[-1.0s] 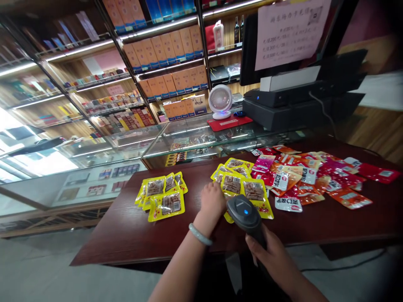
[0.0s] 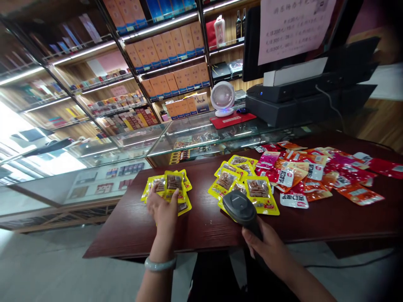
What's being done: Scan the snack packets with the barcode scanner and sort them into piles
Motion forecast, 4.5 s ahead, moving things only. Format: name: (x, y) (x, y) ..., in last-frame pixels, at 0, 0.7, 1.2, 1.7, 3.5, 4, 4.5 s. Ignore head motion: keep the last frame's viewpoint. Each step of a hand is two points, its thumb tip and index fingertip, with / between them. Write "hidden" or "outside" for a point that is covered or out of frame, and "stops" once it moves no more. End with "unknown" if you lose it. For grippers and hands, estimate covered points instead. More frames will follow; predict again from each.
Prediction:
dark handheld barcode scanner: (242, 211) (247, 209) (241, 207) (248, 221) hidden (238, 196) (244, 205)
yellow snack packet: (225, 181) (218, 180) (197, 184) (168, 188) hidden hidden hidden
yellow snack packet: hidden (228, 209) (228, 209) (234, 195) hidden hidden hidden
yellow snack packet: hidden (228, 172) (228, 172) (228, 172) (229, 175) (219, 177) (177, 174)
left hand: (175, 190)/(163, 185) (213, 188)/(210, 187) (191, 191)/(187, 192) (225, 201)/(220, 196) (230, 177)/(219, 172) (218, 184)/(211, 174) (178, 174)/(160, 167)
right hand: (241, 227)/(239, 229) (246, 223)/(245, 226) (240, 221)/(238, 221) (249, 238)/(243, 225) unknown

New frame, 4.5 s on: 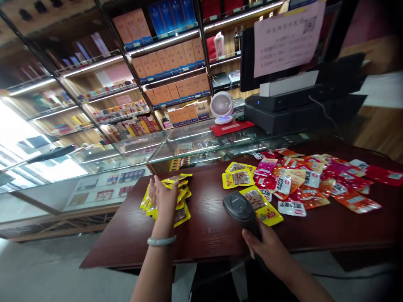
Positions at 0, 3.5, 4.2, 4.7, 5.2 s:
dark handheld barcode scanner: (242, 212) (270, 210) (276, 221) (265, 213) hidden
yellow snack packet: (260, 205) (260, 205) (260, 200) (230, 188) (200, 182)
yellow snack packet: (240, 169) (197, 174) (199, 174) hidden hidden
left hand: (179, 180)/(161, 174) (196, 168)/(186, 161) (247, 200)/(241, 192) (217, 185)/(210, 180) (225, 168)/(217, 163)
right hand: (242, 227)/(238, 214) (269, 223)/(265, 223) (278, 237)/(271, 235) (266, 229)/(259, 218) unknown

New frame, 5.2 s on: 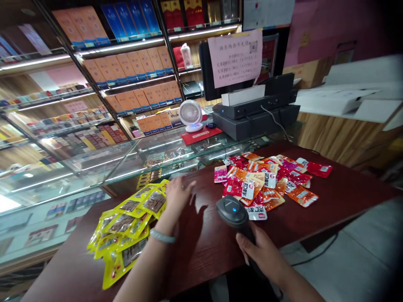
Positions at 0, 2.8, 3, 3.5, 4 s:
red and white snack packet: (239, 189) (238, 189) (231, 191) (191, 183) (185, 190)
left hand: (192, 182)/(185, 177) (234, 191)/(230, 183) (222, 185)/(222, 186) (185, 181)/(183, 179) (231, 187)/(222, 181)

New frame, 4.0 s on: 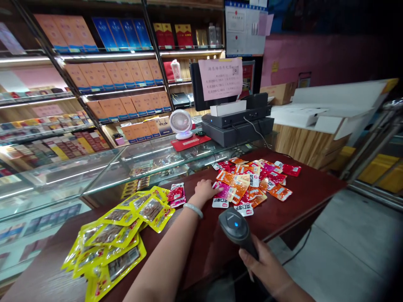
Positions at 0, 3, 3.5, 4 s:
dark handheld barcode scanner: (237, 230) (255, 214) (249, 213) hidden
pink snack packet: (222, 193) (176, 199) stops
orange snack packet: (240, 186) (235, 190) (215, 193) (192, 207)
left hand: (221, 189)/(213, 185) (228, 200)/(221, 191) (206, 202)/(201, 194) (220, 175)/(214, 175)
right hand: (238, 246)/(232, 234) (255, 228)/(252, 227) (249, 226)/(246, 227) unknown

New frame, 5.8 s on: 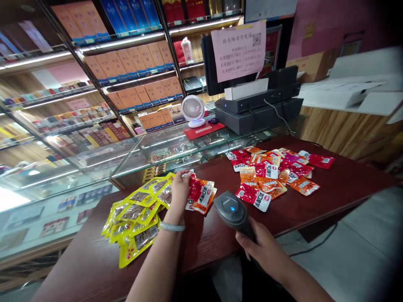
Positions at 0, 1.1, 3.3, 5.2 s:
dark handheld barcode scanner: (234, 213) (223, 215) (260, 215) (223, 179)
red and white snack packet: (254, 197) (254, 197) (206, 182) (189, 171)
left hand: (191, 171)/(190, 173) (198, 181)/(190, 183) (210, 174)/(206, 171) unknown
right hand: (232, 232)/(227, 221) (222, 233)/(220, 224) (261, 231)/(255, 219) (220, 184)/(220, 183)

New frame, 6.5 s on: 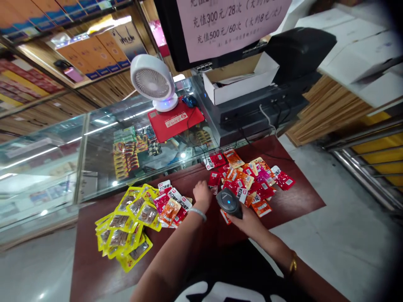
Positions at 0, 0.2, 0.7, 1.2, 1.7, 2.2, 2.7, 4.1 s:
dark handheld barcode scanner: (229, 203) (223, 206) (203, 215) (224, 195) (224, 205) (223, 216) (231, 218) (237, 222)
red snack packet: (213, 181) (205, 196) (178, 206) (175, 208) (175, 208) (175, 208) hidden hidden
red snack packet: (214, 160) (214, 160) (214, 160) (217, 161) (209, 198) (207, 205) (184, 203) hidden
left hand: (214, 188)/(208, 186) (206, 204)/(201, 202) (178, 215)/(170, 212) (218, 173)/(216, 161) (205, 203)/(205, 192) (202, 210)/(201, 203) (193, 201)/(185, 193) (194, 201)/(190, 196)
right hand: (228, 215)/(228, 203) (221, 218)/(221, 207) (204, 228)/(201, 214) (223, 204)/(222, 196) (223, 216)/(223, 208) (223, 229)/(222, 218) (232, 234)/(229, 220) (240, 237)/(235, 224)

